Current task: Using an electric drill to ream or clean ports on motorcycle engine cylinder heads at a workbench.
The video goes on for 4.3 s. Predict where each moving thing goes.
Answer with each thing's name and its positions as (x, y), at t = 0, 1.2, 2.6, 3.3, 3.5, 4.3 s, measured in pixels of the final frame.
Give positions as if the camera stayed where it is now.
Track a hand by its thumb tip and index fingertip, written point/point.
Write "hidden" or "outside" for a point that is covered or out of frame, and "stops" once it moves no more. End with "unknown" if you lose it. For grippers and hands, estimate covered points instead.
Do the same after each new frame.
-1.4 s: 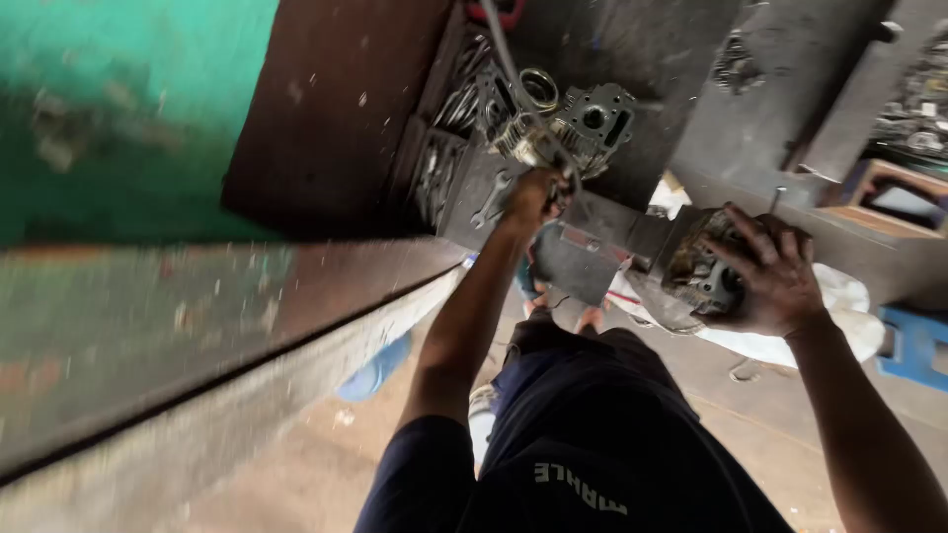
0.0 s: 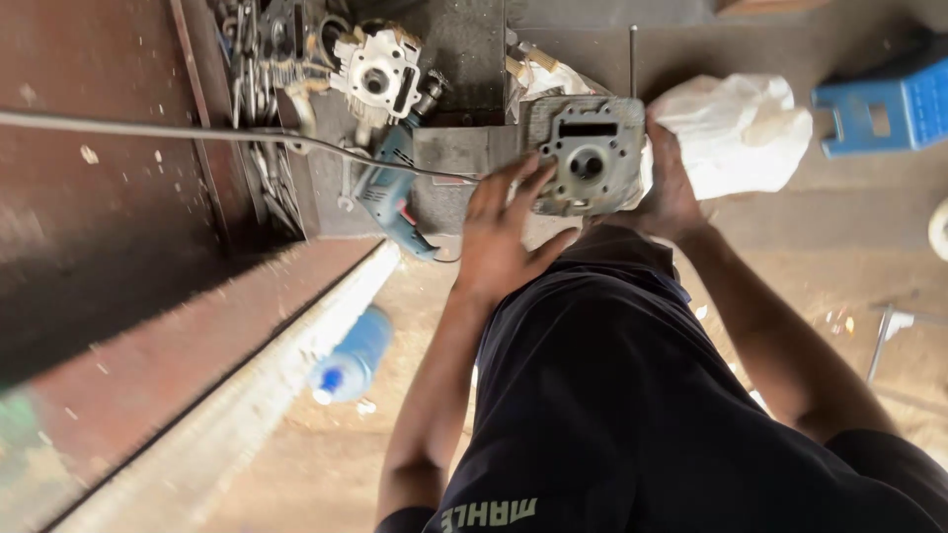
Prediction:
large finned cylinder head: (585, 155) (635, 114) (631, 107) (629, 79) (622, 83) (614, 90)
metal vise handle: (634, 62) (634, 62) (625, 192) (641, 211) (613, 221) (664, 179)
left hand: (575, 232)/(548, 165) (586, 145)/(530, 111) (636, 164)/(540, 121) (641, 139)/(551, 95) (638, 148)/(550, 103) (633, 149)/(544, 108)
right hand: (593, 228)/(647, 115) (700, 141)/(705, 108) (620, 173)/(602, 191) (626, 200)/(604, 219) (607, 219)/(591, 235) (658, 201)/(634, 223)

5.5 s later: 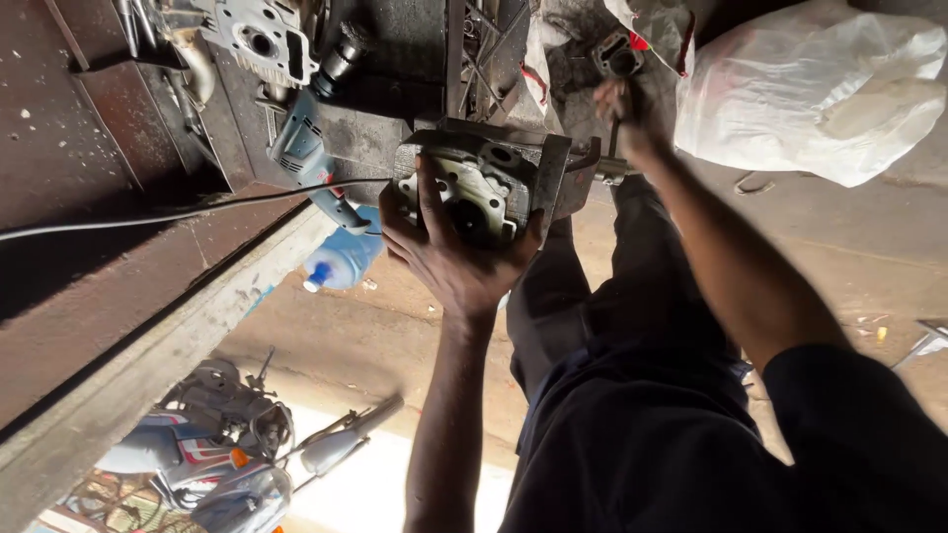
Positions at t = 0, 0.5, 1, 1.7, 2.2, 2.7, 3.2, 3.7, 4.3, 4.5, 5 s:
large finned cylinder head: (465, 188) (443, 183) (474, 227) (502, 245) stops
teal electric drill: (302, 141) (302, 141) (302, 141) (332, 155) (292, 246) (269, 340) (392, 377) (403, 365) (359, 322) (347, 307) (339, 293)
metal vise handle: (615, 130) (583, 185) (576, 250) (628, 262) stops
left hand: (541, 206)/(416, 151) (517, 204)/(388, 157) (516, 260)/(410, 214) (345, 190)/(278, 134) (293, 293)/(276, 243) (283, 381)/(205, 347) (377, 459)/(377, 404) (398, 442)/(396, 407) (321, 401)/(336, 356) (302, 394)/(323, 349) (287, 381)/(305, 344)
right hand: (618, 76)/(602, 90) (573, 183)/(566, 201) (586, 239)/(574, 278) (594, 350)/(599, 306) (527, 357)/(538, 330) (332, 364)/(337, 312) (381, 359)/(382, 343) (398, 345)/(402, 331) (392, 301)/(395, 282) (392, 293)/(393, 269) (395, 284)/(396, 256)

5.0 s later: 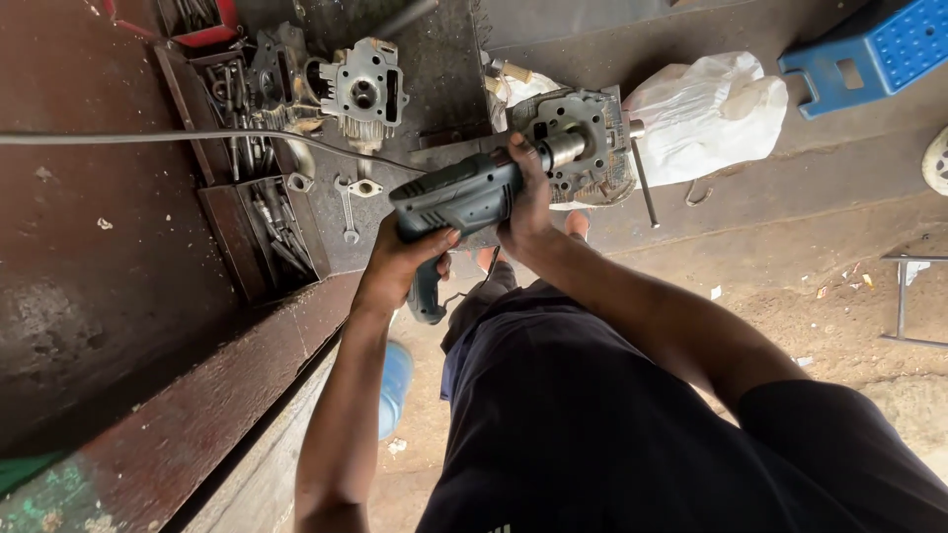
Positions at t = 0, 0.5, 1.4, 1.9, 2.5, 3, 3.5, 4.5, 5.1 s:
teal electric drill: (459, 197) (477, 223) (625, 249) (671, 254) (665, 252) (634, 264) (629, 272) (638, 308) (540, 278)
left hand: (455, 234)/(453, 220) (481, 272)/(463, 250) (634, 308)/(563, 257) (681, 309)/(598, 267) (676, 302)/(595, 261) (653, 308)/(590, 267) (643, 315)/(580, 271) (657, 351)/(575, 307) (512, 314)/(501, 295)
right hand: (518, 143)/(501, 149) (516, 159)/(495, 171) (573, 202)/(554, 207) (598, 204)/(574, 209) (585, 203)/(565, 211) (564, 203)/(545, 219) (564, 203)/(548, 212) (560, 236)/(539, 245) (548, 215)/(509, 215)

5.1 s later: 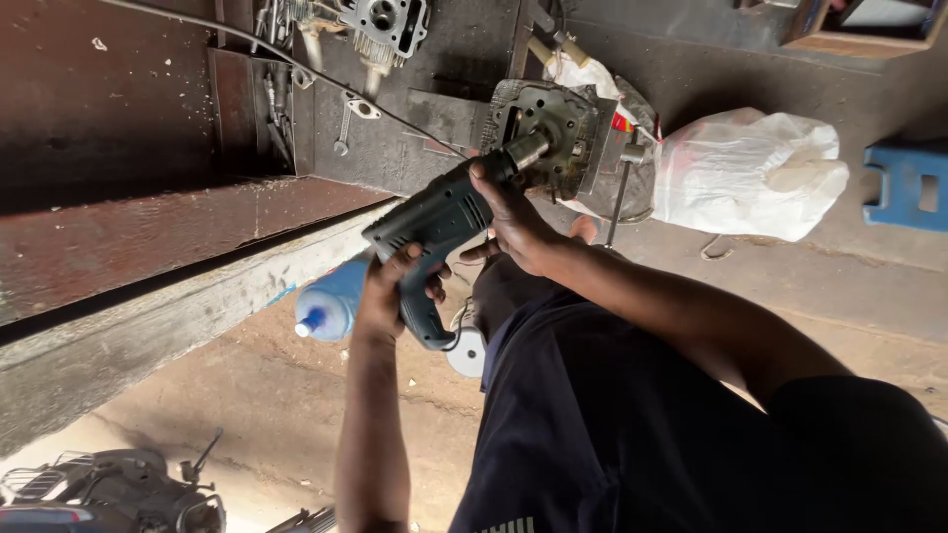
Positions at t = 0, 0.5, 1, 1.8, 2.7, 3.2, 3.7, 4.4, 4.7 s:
teal electric drill: (437, 219) (465, 214) (334, 252) (303, 298) (341, 251) (363, 231) (366, 232) (377, 222) (382, 224)
small cylinder head with intake pipe: (385, 21) (385, 21) (385, 21) (417, 24) (399, 133) (406, 137) (403, 136) (399, 132) (394, 139)
left hand: (416, 251)/(426, 236) (437, 248)/(456, 236) (326, 301)/(331, 241) (309, 344)/(317, 319) (358, 295)/(326, 251) (375, 269)/(349, 228) (376, 267)/(348, 227) (394, 259)/(355, 214) (397, 263)/(358, 225)
right hand: (479, 171)/(469, 169) (505, 167)/(485, 175) (347, 210)/(353, 196) (411, 103)/(416, 107) (458, 184)/(462, 175) (469, 184)/(475, 169) (463, 185)/(470, 170) (451, 200)/(462, 204) (451, 189)/(451, 198)

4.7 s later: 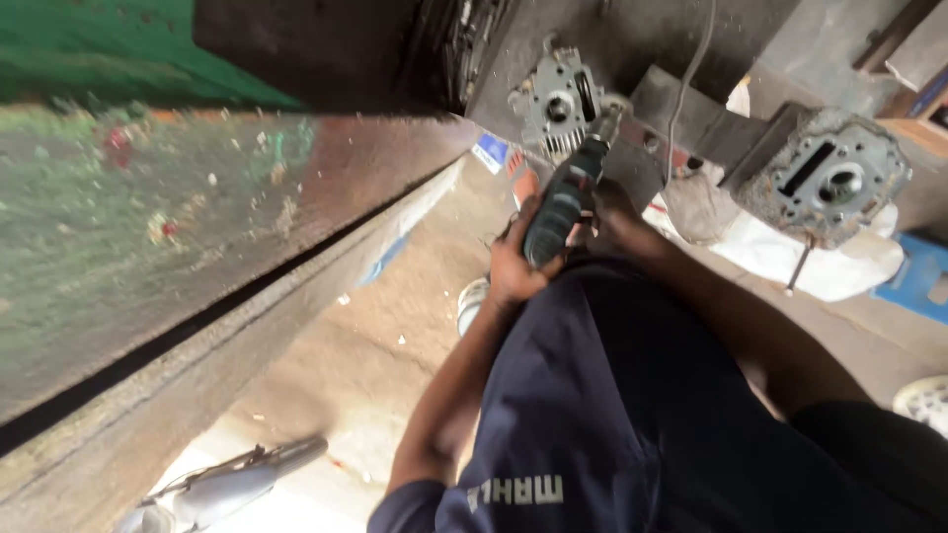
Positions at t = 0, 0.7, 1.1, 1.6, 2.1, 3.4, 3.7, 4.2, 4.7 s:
teal electric drill: (563, 204) (563, 209) (569, 210) (567, 195) (570, 208) (507, 203) (494, 192) (500, 183) (498, 182)
small cylinder head with intake pipe: (561, 105) (570, 102) (575, 100) (570, 88) (572, 89) (572, 116) (571, 113) (572, 97) (570, 93)
left hand: (564, 252)/(532, 196) (582, 252)/(532, 202) (593, 253)/(538, 206) (585, 247)/(535, 200) (591, 244)/(542, 203) (502, 237)/(499, 227) (476, 213)/(483, 215) (487, 210)/(491, 209) (480, 200)/(485, 200)
right hand: (583, 176)/(571, 184) (547, 169)/(533, 173) (553, 167)/(543, 167) (550, 173)/(540, 175) (557, 167)/(547, 171) (604, 156)/(597, 157) (605, 156)/(599, 155) (603, 149)/(599, 152) (607, 137)/(605, 138)

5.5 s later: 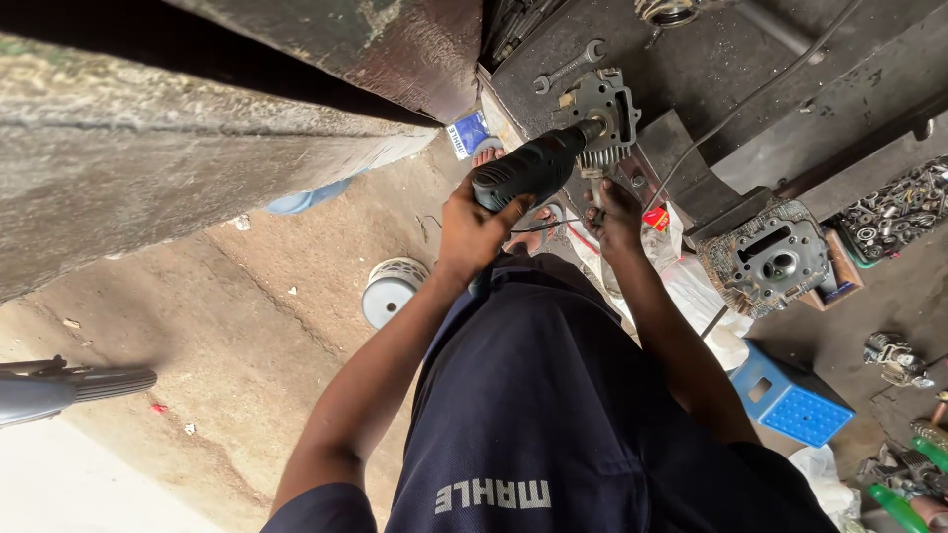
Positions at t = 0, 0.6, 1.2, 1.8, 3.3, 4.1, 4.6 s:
teal electric drill: (530, 169) (554, 169) (509, 154) (522, 166) (566, 170) (475, 180) (452, 176)
small cylinder head with intake pipe: (597, 120) (607, 120) (602, 120) (605, 118) (608, 99) (614, 102) (611, 111)
left hand: (525, 200)/(504, 174) (532, 193)/(532, 184) (501, 187)/(497, 178) (516, 193)/(503, 183) (552, 222)/(535, 162) (467, 224)/(461, 204) (442, 209)/(443, 199)
right hand: (605, 179)/(596, 182) (616, 184)/(610, 185) (609, 184)/(605, 179) (608, 182)/(604, 178) (599, 171)/(590, 173) (598, 169)/(591, 165) (645, 54)/(651, 55)

